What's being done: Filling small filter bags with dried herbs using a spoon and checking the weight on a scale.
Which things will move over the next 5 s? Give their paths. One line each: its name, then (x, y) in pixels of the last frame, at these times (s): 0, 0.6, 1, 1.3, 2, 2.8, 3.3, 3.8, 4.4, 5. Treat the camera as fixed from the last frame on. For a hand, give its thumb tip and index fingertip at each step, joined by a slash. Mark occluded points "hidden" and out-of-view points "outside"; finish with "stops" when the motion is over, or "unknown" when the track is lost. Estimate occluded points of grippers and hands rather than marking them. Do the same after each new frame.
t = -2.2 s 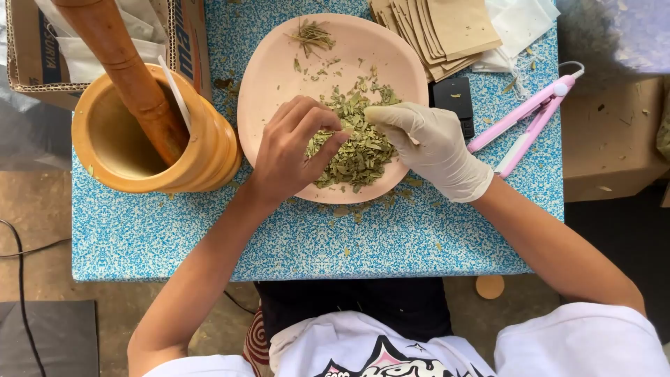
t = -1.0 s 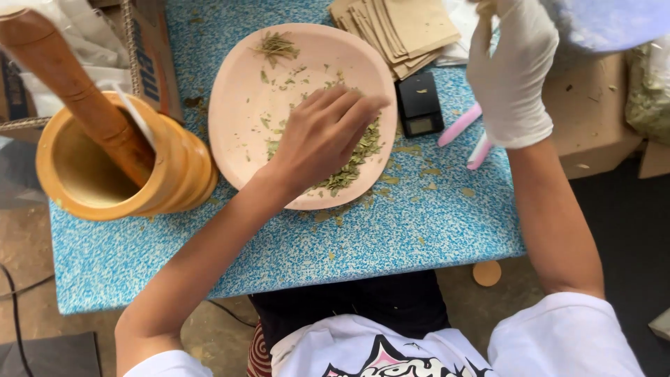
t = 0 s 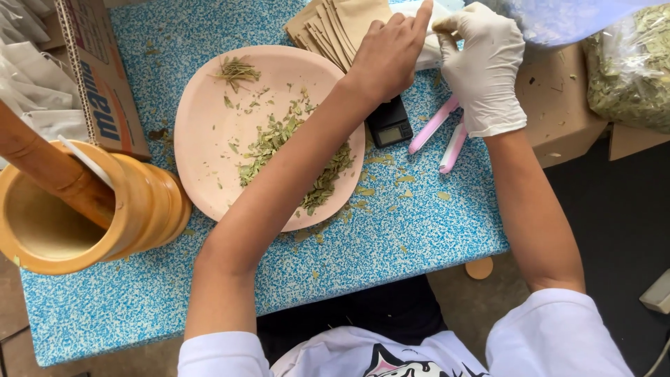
small white filter bag: (429, 42) (431, 39) (441, 32) (449, 23) (342, 78) (231, 143) (248, 157) (245, 155) (253, 149) (251, 132)
left hand: (398, 57)/outside (403, 52)/outside (408, 48)/outside (428, 42)/outside (354, 73)/(343, 81) (282, 142)/(266, 147) (303, 165)/(279, 107) (300, 162)/(286, 123) (269, 132)/(279, 132) (302, 152)/(281, 107)
right hand: (442, 26)/(438, 27) (448, 28)/(442, 28) (462, 22)/(453, 3) outside (375, 69)/(378, 45) (287, 121)/(282, 132) (295, 125)/(295, 130) (301, 127)/(295, 145) (299, 140)/(286, 140) (281, 153)/(272, 121)

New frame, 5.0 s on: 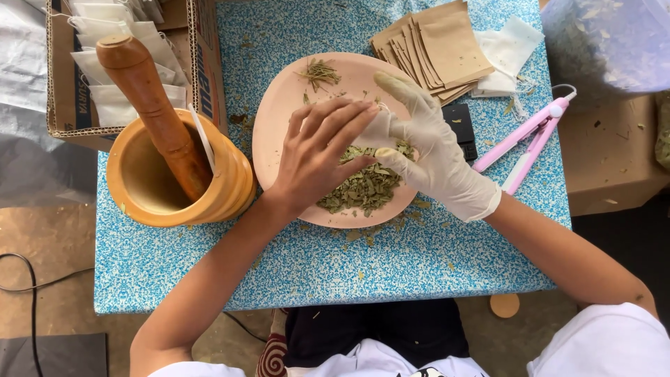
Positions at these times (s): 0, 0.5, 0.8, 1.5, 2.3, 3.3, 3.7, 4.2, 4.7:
small white filter bag: (376, 128) (360, 130) (347, 126) (349, 121) (349, 122) (359, 128) (349, 123) (334, 132) (337, 134)
white plastic spoon: (203, 139) (203, 139) (203, 139) (317, 127) (447, 113) (417, 115) (429, 108) (436, 111) (424, 108)
left hand: (380, 156)/(375, 112) (362, 141)/(361, 112) (358, 135)/(346, 104) (346, 144)/(333, 111) (361, 139)/(342, 101) (369, 147)/(365, 106) (352, 138)/(353, 106) (351, 145)/(338, 108) (356, 149)/(341, 109)
right hand: (374, 153)/(363, 123) (378, 155)/(374, 138) (361, 126)/(365, 94) (151, 130)/(168, 137) (512, 101)/(487, 103) (459, 99)/(435, 103) (487, 90)/(455, 94) (461, 83)/(444, 97) (461, 72)/(442, 89)

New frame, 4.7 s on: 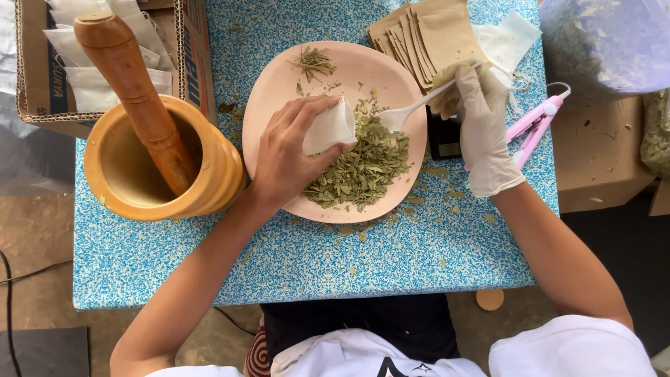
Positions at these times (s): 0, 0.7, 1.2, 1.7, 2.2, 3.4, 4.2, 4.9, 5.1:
small white filter bag: (331, 127) (339, 134) (345, 138) (344, 137) (331, 128) (335, 131) (325, 123) stops
white plastic spoon: (421, 103) (425, 107) (395, 134) (397, 136) (419, 93) (418, 108) (408, 113) (399, 113) (400, 110)
left hand: (350, 143)/(335, 101) (360, 150)/(343, 108) (353, 157)/(351, 116) (353, 156)/(350, 116) (354, 140)/(334, 102) (357, 143)/(337, 105) (348, 136)/(327, 96) stops
right hand: (461, 66)/(440, 84) (469, 89)/(446, 98) (414, 130)/(411, 128) (420, 133)/(413, 128) (447, 75)/(438, 75) (458, 98)/(449, 96) (432, 92)/(419, 94) (418, 95)/(410, 95) (425, 89)/(415, 92)

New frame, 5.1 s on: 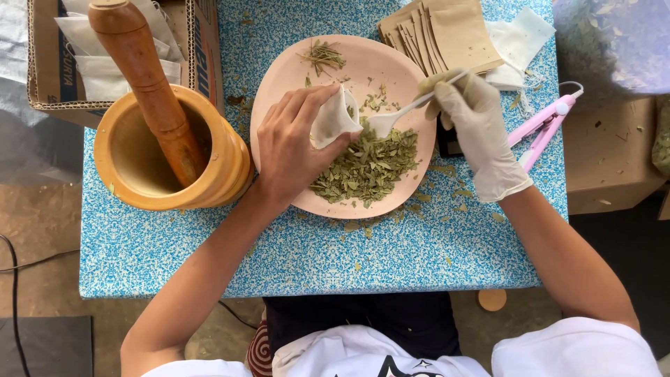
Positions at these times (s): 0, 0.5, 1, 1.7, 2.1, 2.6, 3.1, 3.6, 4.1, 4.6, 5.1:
small white filter bag: (335, 118) (337, 119) (341, 124) (348, 132) (343, 130) (330, 104) (331, 112) (334, 116) (343, 125) stops
white plastic spoon: (410, 106) (408, 116) (443, 90) (397, 138) (406, 130) (404, 114) (429, 97) (407, 112) (439, 83) (422, 107) (419, 122)
left hand: (360, 131)/(335, 90) (355, 134)/(339, 92) (366, 138)/(344, 96) (359, 151)/(352, 105) (358, 146)/(347, 104) (352, 123)/(326, 79) (356, 126)/(328, 79) (356, 132)/(334, 83) (369, 142)/(344, 99) stops
right hand: (437, 85)/(426, 88) (429, 92)/(421, 97) (489, 61)/(473, 71) (413, 147)/(413, 139) (429, 143)/(426, 133) (431, 93)/(425, 91) (453, 80)/(446, 79) (430, 91)/(418, 95) (482, 65)/(473, 71) (453, 105)/(454, 103) (448, 121)/(447, 119)

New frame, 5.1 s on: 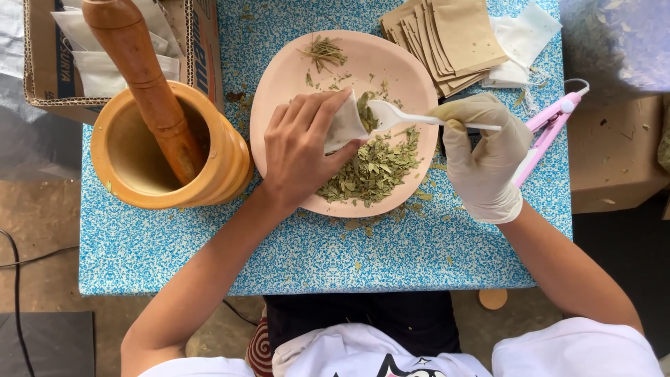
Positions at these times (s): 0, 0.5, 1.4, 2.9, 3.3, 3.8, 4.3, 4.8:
small white filter bag: (344, 125) (353, 129) (349, 130) (350, 130) (350, 129) (328, 115) stops
white plastic spoon: (422, 119) (411, 120) (410, 118) (392, 126) (391, 127) (412, 95) (405, 109) (423, 110)
left hand: (368, 136)/(346, 92) (370, 141)/(357, 101) (357, 144)/(352, 95) (357, 139)/(359, 102) (358, 138)/(359, 100) (355, 120)/(332, 78) stops
right hand: (451, 119)/(450, 117) (433, 113)/(431, 108) (441, 113)/(429, 111) (411, 120)/(404, 118) (414, 121)/(400, 121) (440, 85)/(430, 80) (436, 85)/(421, 90) (446, 88)/(434, 91)

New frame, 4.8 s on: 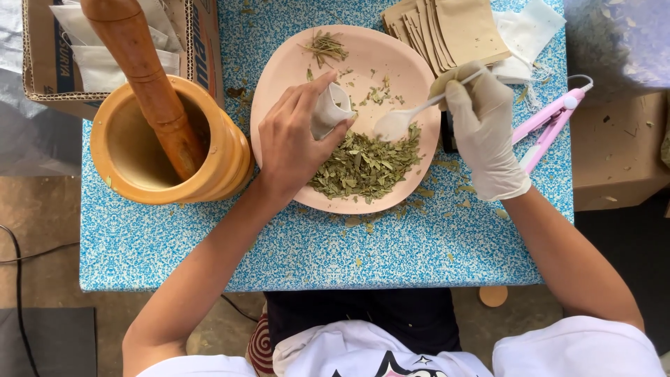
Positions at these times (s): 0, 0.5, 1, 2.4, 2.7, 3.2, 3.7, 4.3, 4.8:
small white filter bag: (332, 110) (332, 109) (336, 114) (410, 109) (424, 83) (448, 81) (457, 81) (452, 82) (450, 92)
white plastic spoon: (425, 105) (415, 101) (415, 91) (418, 125) stops
left hand: (357, 117)/(333, 75) (356, 119)/(331, 74) (361, 124)/(338, 77) (408, 103)/(442, 65) (409, 91)/(413, 92) (426, 90)/(430, 84) (449, 78)/(449, 81) (449, 76)/(442, 87) (450, 87)/(447, 93)
right hand: (448, 83)/(436, 86) (446, 77)/(435, 85) (448, 92)/(441, 86) (414, 128)/(417, 110) (445, 97)/(450, 82) (462, 79)/(474, 75) (480, 74)/(490, 56) (450, 140)/(488, 105) (456, 169)/(492, 144)

